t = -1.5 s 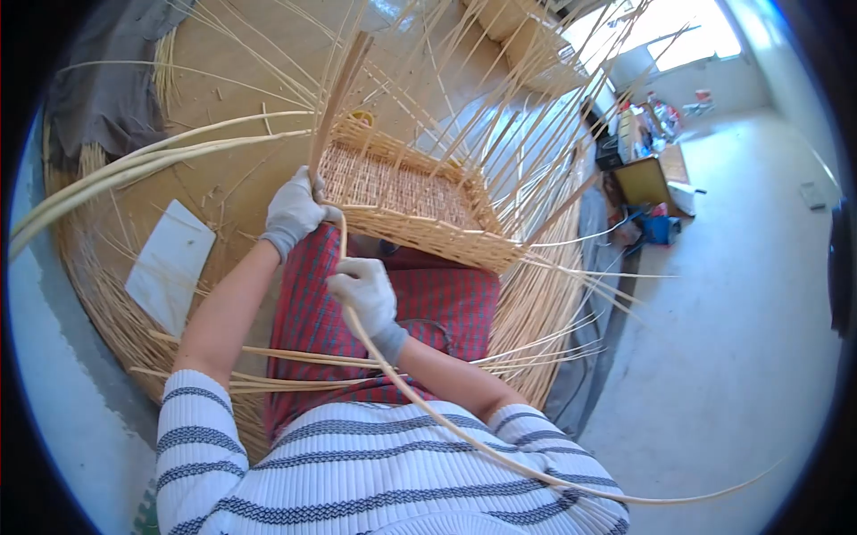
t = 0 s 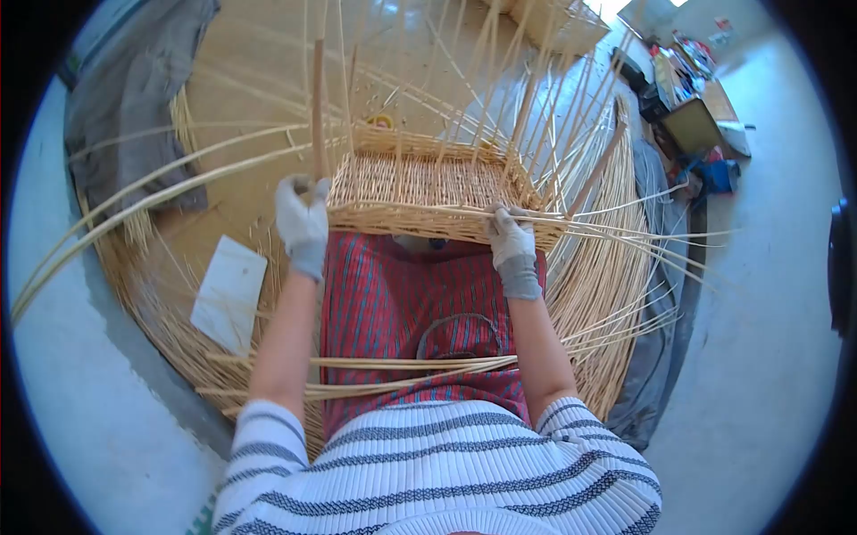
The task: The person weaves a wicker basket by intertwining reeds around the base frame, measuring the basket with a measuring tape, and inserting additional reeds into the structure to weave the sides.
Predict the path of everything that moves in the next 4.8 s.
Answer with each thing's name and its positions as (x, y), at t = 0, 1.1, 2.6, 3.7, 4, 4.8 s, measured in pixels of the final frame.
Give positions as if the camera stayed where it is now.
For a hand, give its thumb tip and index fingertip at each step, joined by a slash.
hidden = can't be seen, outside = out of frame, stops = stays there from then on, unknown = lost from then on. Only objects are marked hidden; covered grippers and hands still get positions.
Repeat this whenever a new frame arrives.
unfinished wicker basket: (435, 190) (439, 192) (451, 195) (425, 205) (426, 202) (458, 202)
long weaving reed: (542, 219) (572, 204) (626, 217) hidden hidden hidden
left hand: (342, 183)/(318, 183) (419, 185)/(386, 193) (519, 214)/(510, 209) (448, 333)/(444, 334) (464, 339)/(454, 333) (483, 277)/(479, 271)
right hand: (496, 206)/(504, 203) (527, 209)/(501, 218) (588, 209)/(589, 202) (418, 238)/(414, 222) (425, 251)/(418, 236) (487, 293)/(501, 273)

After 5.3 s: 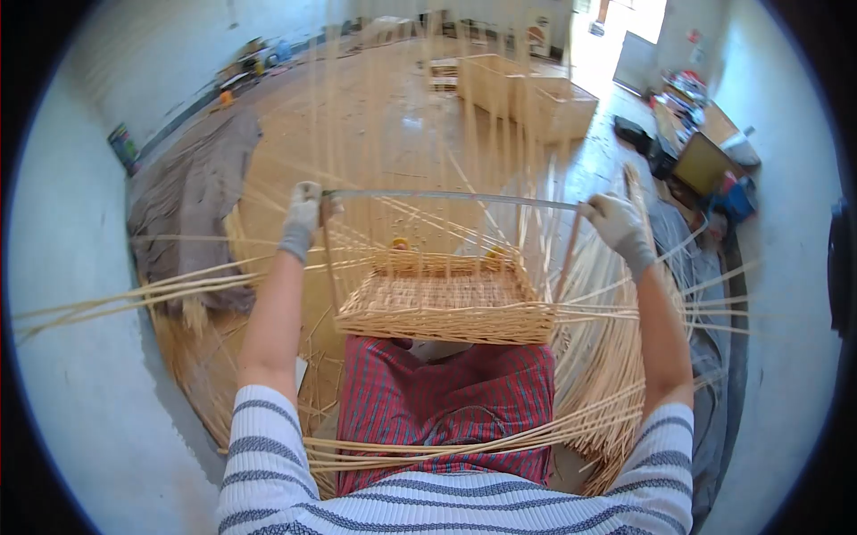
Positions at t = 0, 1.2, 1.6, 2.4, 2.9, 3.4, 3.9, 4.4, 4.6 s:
unfinished wicker basket: (445, 297) (454, 302) (463, 283) (421, 355) (500, 327) (467, 303) (450, 309) (452, 320) (452, 316)
measuring tape: (596, 210) (558, 414) (618, 402) (606, 223) (603, 252) (598, 280) (543, 276) (554, 311) (555, 308)
left hand: (317, 185)/(316, 184) (518, 310)/(531, 285) (550, 273)/(539, 235) (512, 529)/(512, 495) (573, 432)/(587, 361) (337, 240)/(367, 243) (331, 255)/(361, 262) (329, 272)/(359, 271) (324, 277)/(352, 275)
right hand: (587, 206)/(590, 206) (545, 405)/(547, 412) (629, 389)/(615, 390) (605, 194)/(597, 193) (699, 326)/(691, 322) (581, 267)/(588, 280) (532, 267)/(537, 275) (545, 303)/(549, 300) (546, 298)/(549, 296)

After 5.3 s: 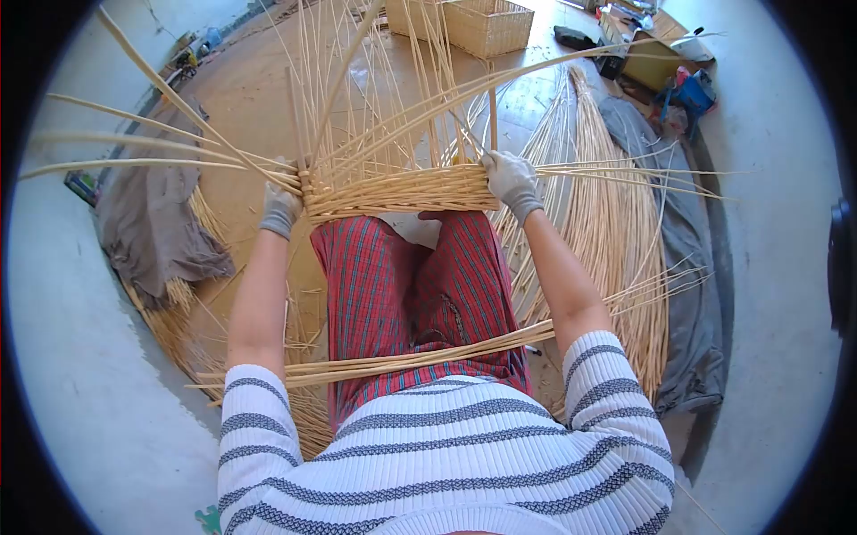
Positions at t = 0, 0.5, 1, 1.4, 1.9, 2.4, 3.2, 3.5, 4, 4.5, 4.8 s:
unfinished wicker basket: (399, 190) (393, 193) (383, 191) (379, 186) (375, 184) (371, 187) (393, 197) (387, 197) (391, 186) stops
measuring tape: (490, 160) (474, 161) (440, 252) (364, 161) (343, 141) (345, 145) (445, 200) (437, 203) (426, 212) (475, 125) (465, 162)
left hand: (279, 161)/(297, 158) (286, 186)/(295, 181) (349, 223)/(344, 195) (359, 218)/(355, 182) (355, 212)/(352, 180) (352, 210)/(353, 180) (311, 133)/(303, 123) (260, 208)/(269, 199) (325, 231)/(325, 214) (289, 129)/(280, 130) (307, 139)/(301, 146)
right hand: (486, 154)/(490, 158) (465, 160)/(467, 160) (420, 228)/(424, 243) (356, 151)/(359, 154) (338, 130)/(341, 141) (343, 136)/(352, 137) (451, 165)/(440, 180) (448, 171)/(440, 186) (440, 185)/(431, 196) (470, 118)/(470, 118) (460, 153)/(461, 167)

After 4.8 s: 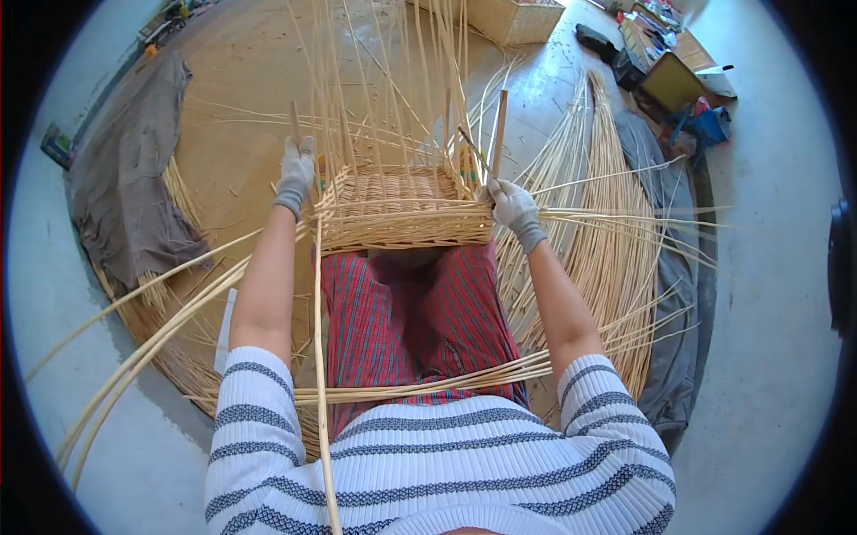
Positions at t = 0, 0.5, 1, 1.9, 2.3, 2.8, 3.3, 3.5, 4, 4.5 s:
unfinished wicker basket: (404, 207) (397, 205) (402, 203) (410, 204) (405, 208) (389, 205) stops
measuring tape: (493, 194) (405, 123) (419, 96) (527, 105) (511, 114) (509, 381) stops
long weaving reed: hidden hidden hidden hidden hidden (493, 175) (452, 123) (289, 86) (437, 222) (461, 225)
left hand: (306, 140)/(297, 145) (256, 97)/(277, 94) (278, 113)/(286, 102) (285, 110)/(286, 102) (286, 111)/(277, 103) (350, 264)/(348, 247) (345, 184)/(332, 177) (351, 184)/(328, 177) (349, 220)/(339, 217) (356, 229)/(352, 229)
right hand: (490, 186)/(487, 198) (391, 116)/(409, 133) (411, 104)/(419, 108) (530, 114)/(496, 89) (510, 124)/(490, 98) (407, 239)/(404, 222) (397, 155)/(394, 146) (315, 116)/(321, 109) (389, 230)/(390, 226) (413, 249)/(416, 234)

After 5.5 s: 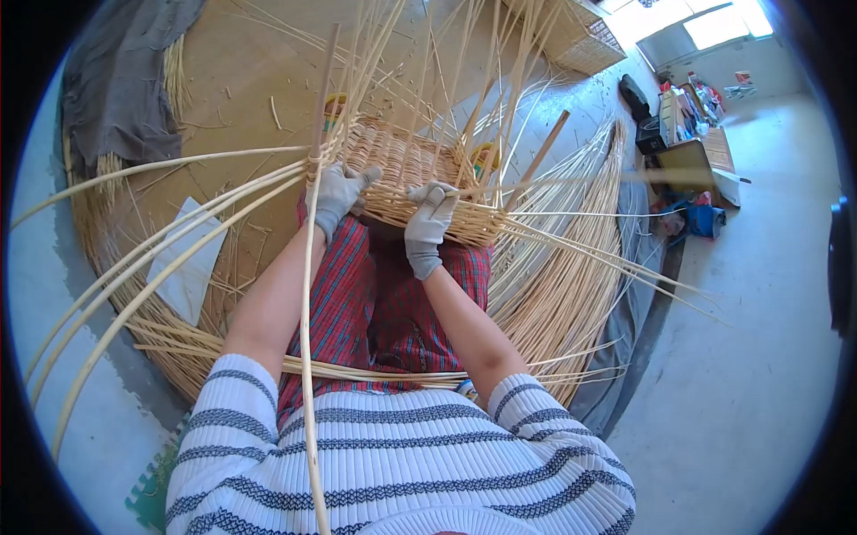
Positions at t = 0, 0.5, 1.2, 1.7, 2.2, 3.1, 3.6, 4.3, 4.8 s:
unfinished wicker basket: (404, 181) (415, 182) (421, 183) (420, 183) (416, 184) (410, 182) (414, 178) (439, 186) (447, 182)
long weaving reed: (516, 185) (545, 229) (553, 229) (585, 223) (589, 280) hidden hidden hidden hidden
long weaving reed: hidden hidden hidden hidden hidden (213, 338) (147, 87) (263, 372) (446, 231)
left hand: (378, 170)/(358, 183) (410, 182)/(397, 161) (429, 174)/(411, 174) (461, 201)/(454, 203) (467, 198)/(465, 189) (278, 211)/(277, 194) (340, 155)/(335, 141) (343, 191)/(349, 156) (318, 182)/(313, 168)
right hand: (437, 187)/(428, 186) (497, 209)/(508, 210) (512, 213)/(510, 209) (535, 197)/(543, 188) (537, 248)/(540, 240) (235, 310)/(219, 289) (209, 145)/(222, 144) (280, 355)/(274, 316) (366, 222)/(354, 222)

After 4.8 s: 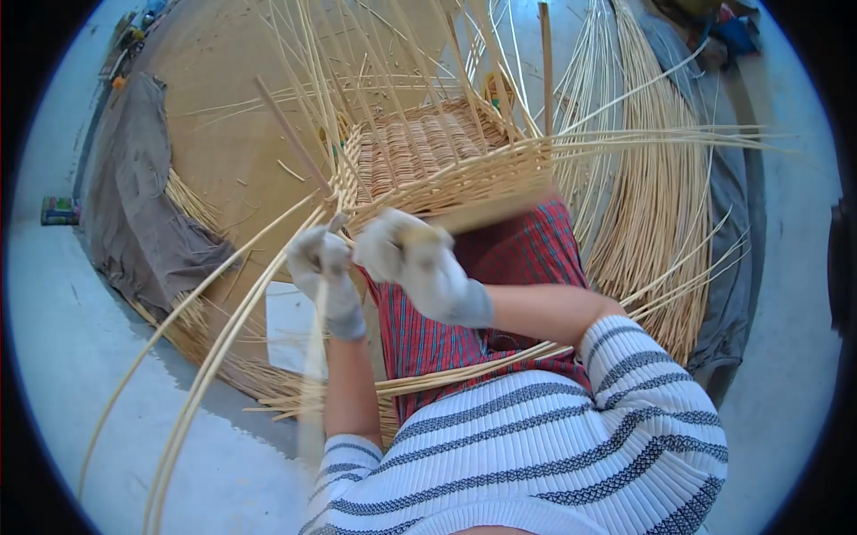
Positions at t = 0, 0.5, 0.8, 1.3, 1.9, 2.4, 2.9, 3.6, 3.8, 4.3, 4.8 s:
unfinished wicker basket: (439, 167) (406, 166) (396, 171) (378, 172) (368, 170) (374, 171) (381, 165) (376, 161) (391, 165) (420, 162) (414, 162)
long weaving reed: (469, 218) (459, 314) (445, 384) (463, 350) (520, 110) (481, 239) (297, 91) (372, 63) (563, 81) (483, 107) (574, 101)
left hand: (330, 238)/(320, 226) (360, 210)/(342, 203) (356, 228)/(331, 194) (338, 235)/(340, 192) (363, 216)/(327, 185) (366, 219)/(325, 186) (362, 199)/(324, 186) (361, 237)/(338, 225) (388, 205)/(377, 193) (404, 178)/(404, 181) (409, 171)/(397, 177)
right hand: (380, 260)/(374, 262) (352, 319)/(365, 312) (358, 350)/(377, 341) (376, 310)/(399, 318) (469, 113)/(464, 155) (443, 210)/(431, 242) (294, 107)/(298, 71) (367, 96)/(365, 72) (494, 126)/(496, 114) (462, 113)/(461, 101) (509, 136)/(499, 130)

